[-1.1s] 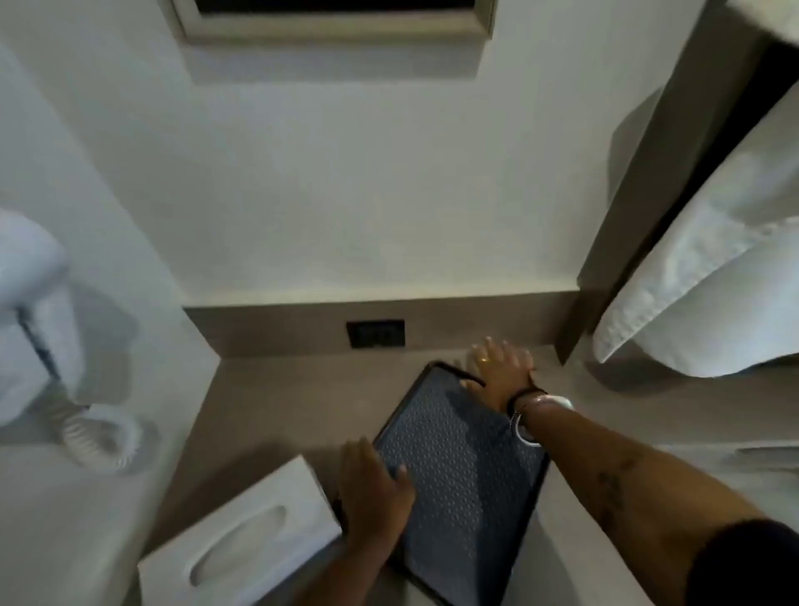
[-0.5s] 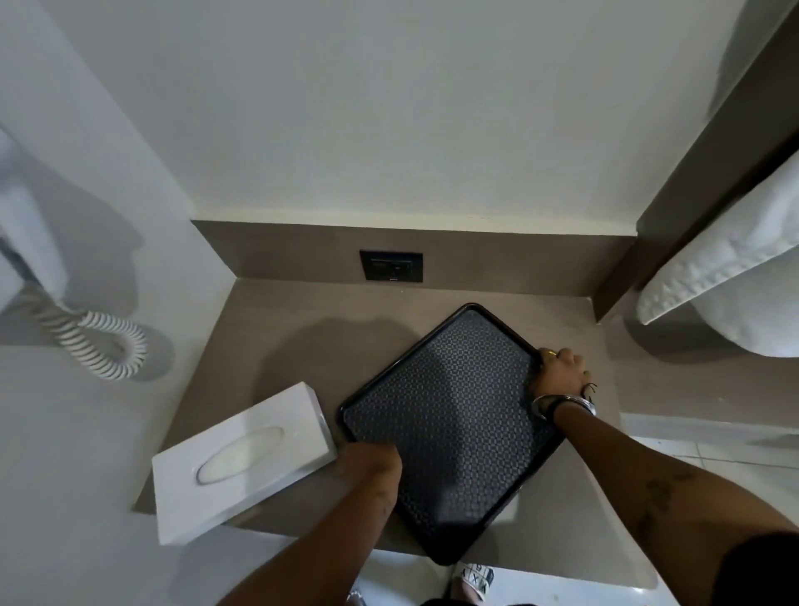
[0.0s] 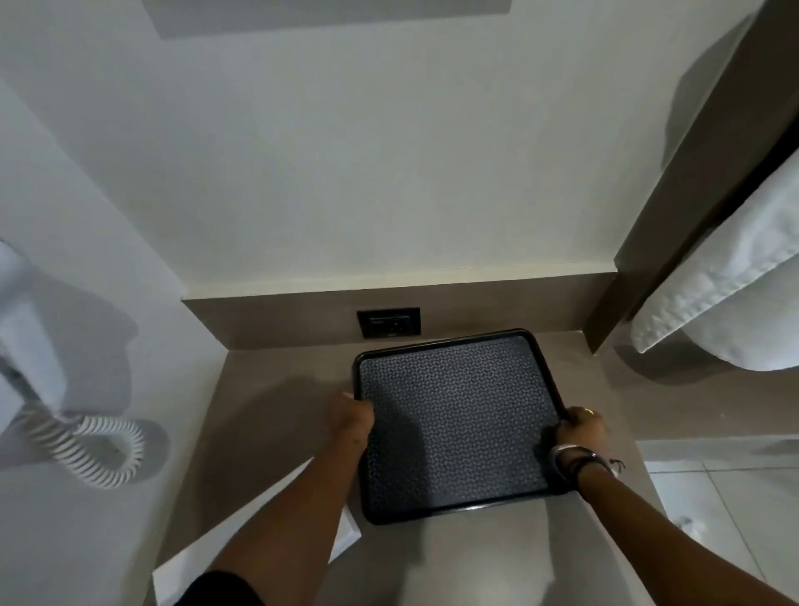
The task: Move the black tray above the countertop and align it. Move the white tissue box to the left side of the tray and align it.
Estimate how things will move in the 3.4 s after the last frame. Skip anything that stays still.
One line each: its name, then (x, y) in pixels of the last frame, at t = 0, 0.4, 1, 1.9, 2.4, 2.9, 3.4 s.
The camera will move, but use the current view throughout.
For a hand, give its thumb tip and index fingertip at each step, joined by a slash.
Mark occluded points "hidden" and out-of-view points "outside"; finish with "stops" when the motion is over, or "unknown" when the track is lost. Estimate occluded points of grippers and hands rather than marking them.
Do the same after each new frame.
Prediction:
black rectangular tray: (458, 421) (441, 413) (439, 407) stops
white tissue box: (243, 535) (243, 535) (243, 535) (260, 542) (231, 473) (229, 475) (222, 428)
left hand: (367, 405)/(368, 408) (354, 393)/(350, 388) (358, 378)/(361, 382) outside/(249, 492) (271, 481)/(195, 461) (266, 537)/(228, 479) (255, 473)/(221, 428)
right hand: (558, 428)/(560, 418) (540, 426)/(540, 417) (538, 414)/(548, 408) (356, 602)/(371, 533) (360, 597)/(370, 532) stops

